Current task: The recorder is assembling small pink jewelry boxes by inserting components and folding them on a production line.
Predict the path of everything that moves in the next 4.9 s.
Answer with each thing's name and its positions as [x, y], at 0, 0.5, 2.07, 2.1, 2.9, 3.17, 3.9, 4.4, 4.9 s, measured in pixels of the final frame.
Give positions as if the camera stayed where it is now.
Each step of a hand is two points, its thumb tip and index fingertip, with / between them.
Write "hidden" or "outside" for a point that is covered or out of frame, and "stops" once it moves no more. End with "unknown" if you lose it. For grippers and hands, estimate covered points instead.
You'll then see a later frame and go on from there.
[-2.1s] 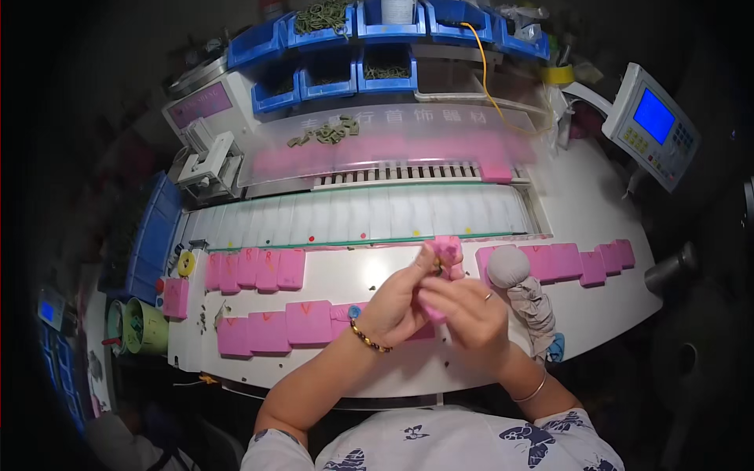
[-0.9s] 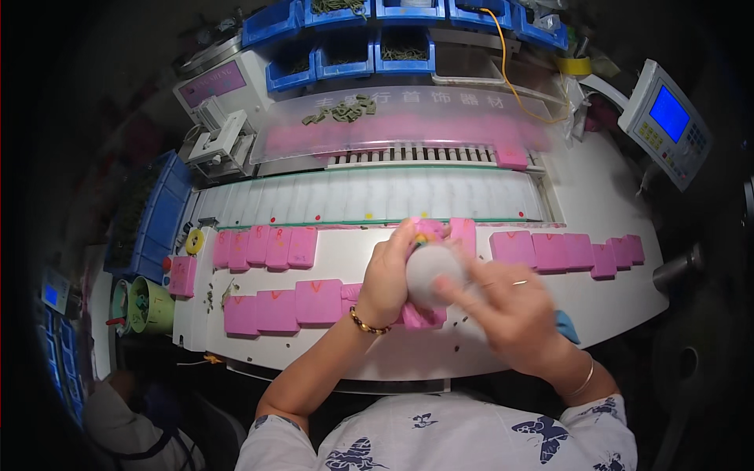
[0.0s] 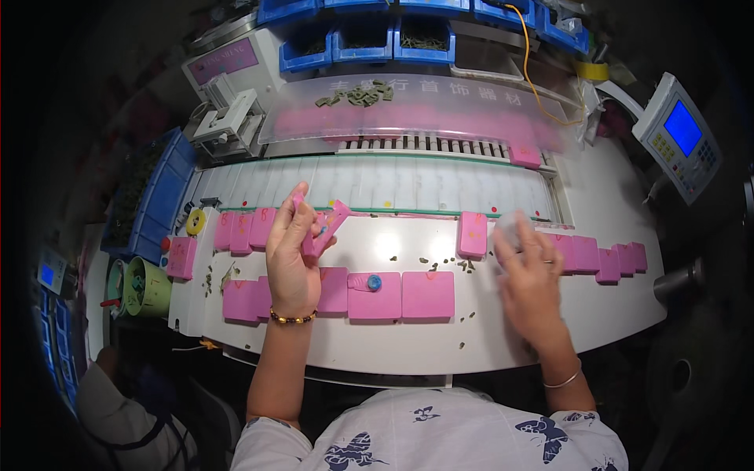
pink rubber mold: [323, 230] [335, 240] [448, 267] [448, 267] [455, 263] [454, 265] [445, 279] [480, 316] [501, 343]
gray cloth powder pouch: [516, 245] [527, 269] stops
left hand: [294, 201]/[304, 185] [314, 217]/[315, 196] [452, 290]/[452, 244] [451, 289]/[450, 245] [443, 276]/[441, 252] [450, 278]/[440, 253] [425, 259]/[442, 262] [461, 324]/[463, 305] [486, 356]/[484, 344]
right hand: [511, 278]/[502, 237] [388, 333]/[382, 310] [466, 279]/[467, 266] [468, 277]/[469, 262] [455, 283]/[459, 265] [455, 279]/[457, 261] [465, 274]/[473, 253] [471, 325]/[480, 307] [503, 369]/[495, 347]

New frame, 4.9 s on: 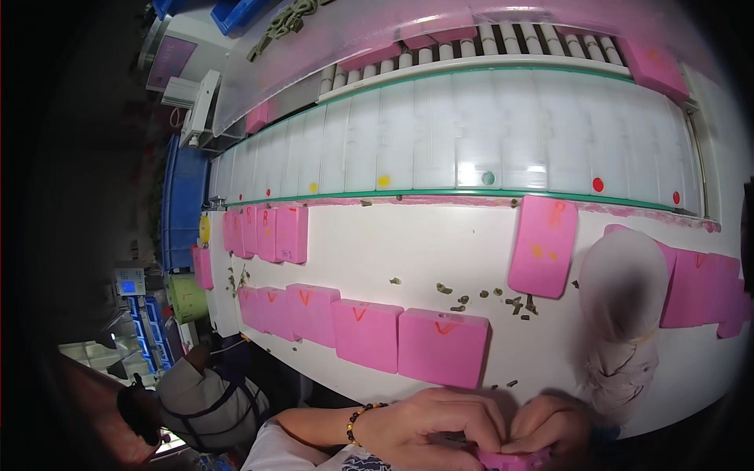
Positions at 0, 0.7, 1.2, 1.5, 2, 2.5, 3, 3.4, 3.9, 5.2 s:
pink rubber mold: [514, 459] outside [240, 463] [267, 450] [215, 440] outside [182, 245] [228, 166] [137, 270] [137, 270]
pink rubber mold: [292, 233] [292, 233] [292, 233] [292, 233] [292, 233] [292, 233] [292, 233] [292, 233] [294, 237] [563, 372]
left hand: outside/[487, 457] outside/[458, 460] [366, 416]/[381, 407] [347, 431]/[368, 419] [338, 408]/[340, 384] [338, 409]/[354, 386] [288, 179]/[274, 168] [296, 139]/[274, 138] [310, 257]/[301, 203] [388, 405]/[399, 405]
right hand: outside/[512, 450] outside/[491, 458] [390, 458]/[397, 407] [386, 418]/[392, 410] [360, 417]/[361, 391] [387, 414]/[367, 400] [495, 373]/[513, 329] [553, 385]/[563, 373] [530, 408]/[534, 402] [627, 334]/[561, 284]

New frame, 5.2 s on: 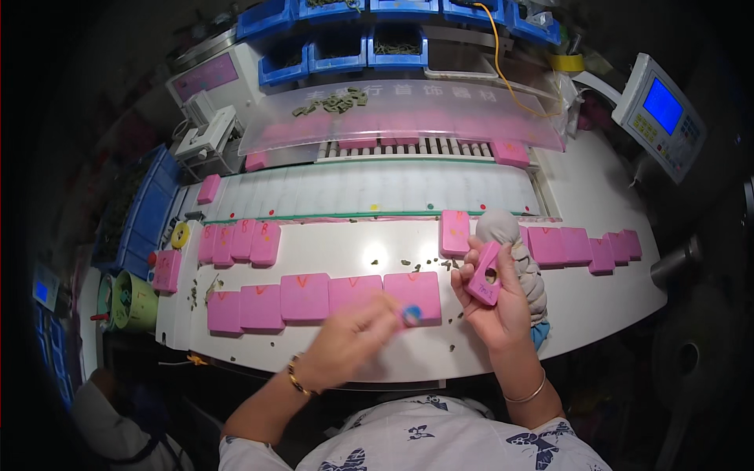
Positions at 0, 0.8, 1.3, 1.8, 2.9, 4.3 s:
pink rubber mold: [487, 273] [441, 287] [402, 302] [387, 292] [385, 290] [429, 280]
gray cloth powder pouch: [521, 266] [521, 266] [521, 266] [521, 266] [521, 266] [467, 294]
pink mold insert with blue tip: [409, 317] [350, 284] stops
green wax ring: hidden [424, 289] [399, 294] [431, 277] [414, 248] hidden
left hand: [394, 323]/[397, 331] [434, 315]/[427, 239] [388, 246]/[404, 259] [359, 233]/[390, 258] [397, 249]/[398, 244] [406, 228]/[426, 243]
right hand: [509, 246]/[469, 238] [462, 314]/[462, 248] [420, 319]/[420, 290] [449, 300]/[452, 293] [481, 281]/[480, 267] [488, 313]/[462, 284]

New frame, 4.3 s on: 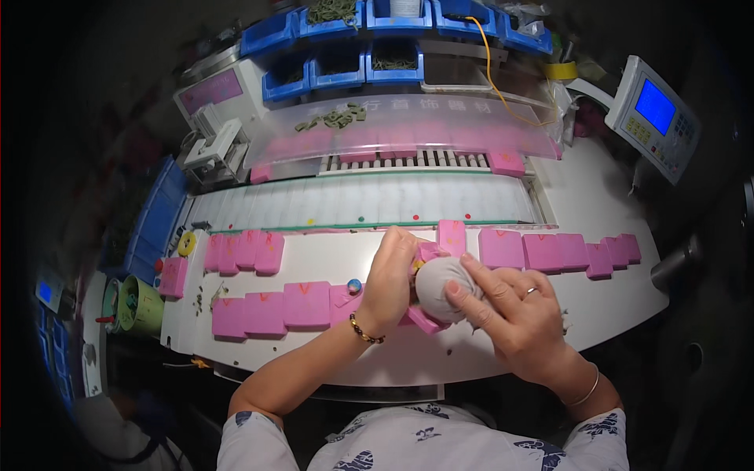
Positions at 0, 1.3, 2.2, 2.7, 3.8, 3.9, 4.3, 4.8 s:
pink rubber mold: [425, 283] [319, 260] [408, 278] [423, 288] [425, 275] [426, 273] [431, 280] [427, 300]
gray cloth powder pouch: [459, 294] [518, 268] stops
pink mold insert with blue tip: [351, 290] [371, 338] [457, 270] hidden hidden hidden hidden hidden
left hand: [404, 235]/[423, 249] [302, 262]/[301, 245] [406, 267]/[404, 253] [413, 284]/[413, 270] [427, 286]/[417, 261] [426, 288]/[415, 265] [431, 294]/[416, 266] [401, 272]/[432, 281]
right hand: [482, 313]/[456, 285] [395, 345]/[383, 331] [469, 277]/[466, 265] [426, 289]/[432, 264] [430, 267]/[436, 263] [424, 274]/[437, 265] [435, 271]/[446, 271] [437, 286]/[448, 268]

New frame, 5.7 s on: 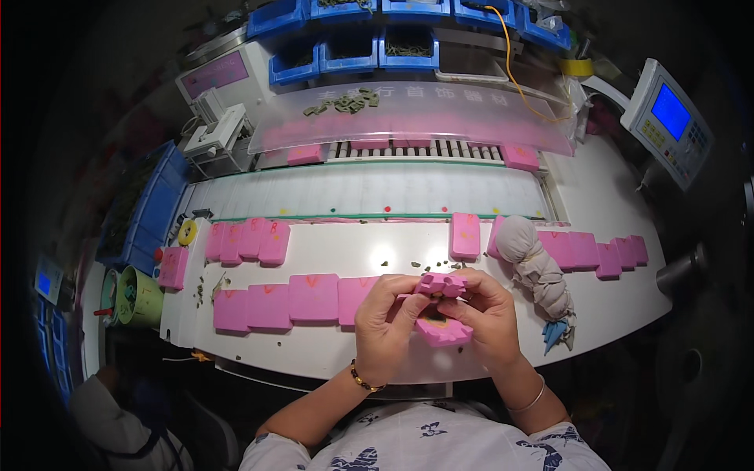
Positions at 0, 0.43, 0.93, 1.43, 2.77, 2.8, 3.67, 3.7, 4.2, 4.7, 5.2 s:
pink rubber mold: [442, 309] [441, 301] [426, 294] [429, 311] [242, 186] [242, 186] [200, 195] [200, 195] [200, 195] hidden hidden
pink rubber mold: [275, 243] [275, 243] [275, 243] [275, 243] [275, 243] [275, 243] [275, 243] [275, 243] [444, 308] [409, 305] [411, 312]
green wax ring: hidden hidden hidden hidden hidden hidden hidden hidden [429, 315] [396, 293] [404, 307]
left hand: [424, 299]/[427, 284] [418, 304]/[428, 290] [403, 289]/[421, 281] [421, 328]/[421, 299] [237, 190]/[235, 194] [239, 193]/[236, 197] [424, 343]/[454, 289] [431, 349]/[463, 299] [433, 338]/[444, 261] [398, 256]/[406, 265] [403, 262]/[408, 278]
right hand: [442, 306]/[444, 282] [450, 307]/[446, 289] [450, 287]/[439, 271] [444, 318]/[439, 291] [475, 290]/[470, 264] [474, 291]/[469, 264] [441, 322]/[433, 279] [444, 325]/[436, 280] [456, 339]/[453, 275] [414, 343]/[410, 322] [423, 308]/[424, 295]

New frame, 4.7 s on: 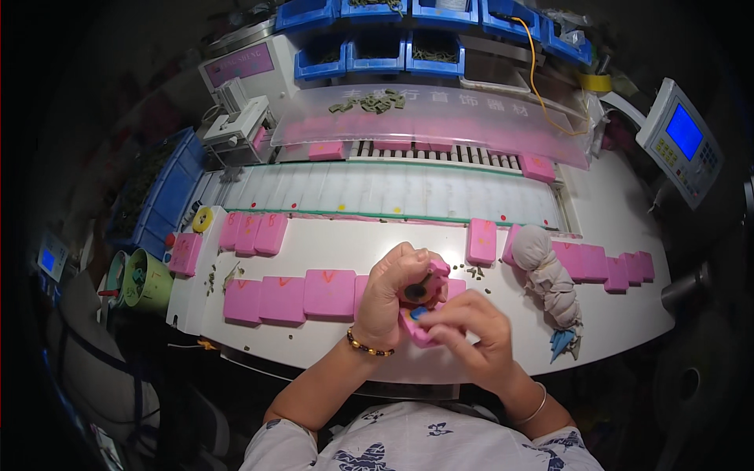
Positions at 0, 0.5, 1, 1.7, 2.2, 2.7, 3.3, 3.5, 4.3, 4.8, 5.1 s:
pink rubber mold: [424, 305] [426, 312] [424, 293] [427, 295] [437, 335] [436, 337] [449, 329] [457, 312] [447, 120] [413, 277] [396, 296]
green wax ring: [416, 291] [424, 305] [422, 296] [427, 295] [466, 262] [447, 279] [465, 304] [463, 285] hidden hidden hidden
left hand: [421, 255]/[427, 264] [424, 262]/[427, 277] [409, 239]/[425, 251] [406, 240]/[422, 252] [451, 283]/[466, 279] [449, 292]/[460, 288] [449, 307]/[458, 296] [446, 290]/[455, 280] [471, 89]/[469, 95] [441, 231]/[451, 240] [417, 249]/[436, 258]
right hand: [430, 341]/[428, 320] [441, 307]/[445, 294] [437, 307]/[446, 293] [443, 301]/[452, 288] [481, 282]/[490, 277] [468, 304]/[472, 296] [466, 310]/[468, 304] [465, 303]/[464, 300] [481, 290]/[480, 277] [502, 228]/[502, 216] [480, 85]/[480, 82]

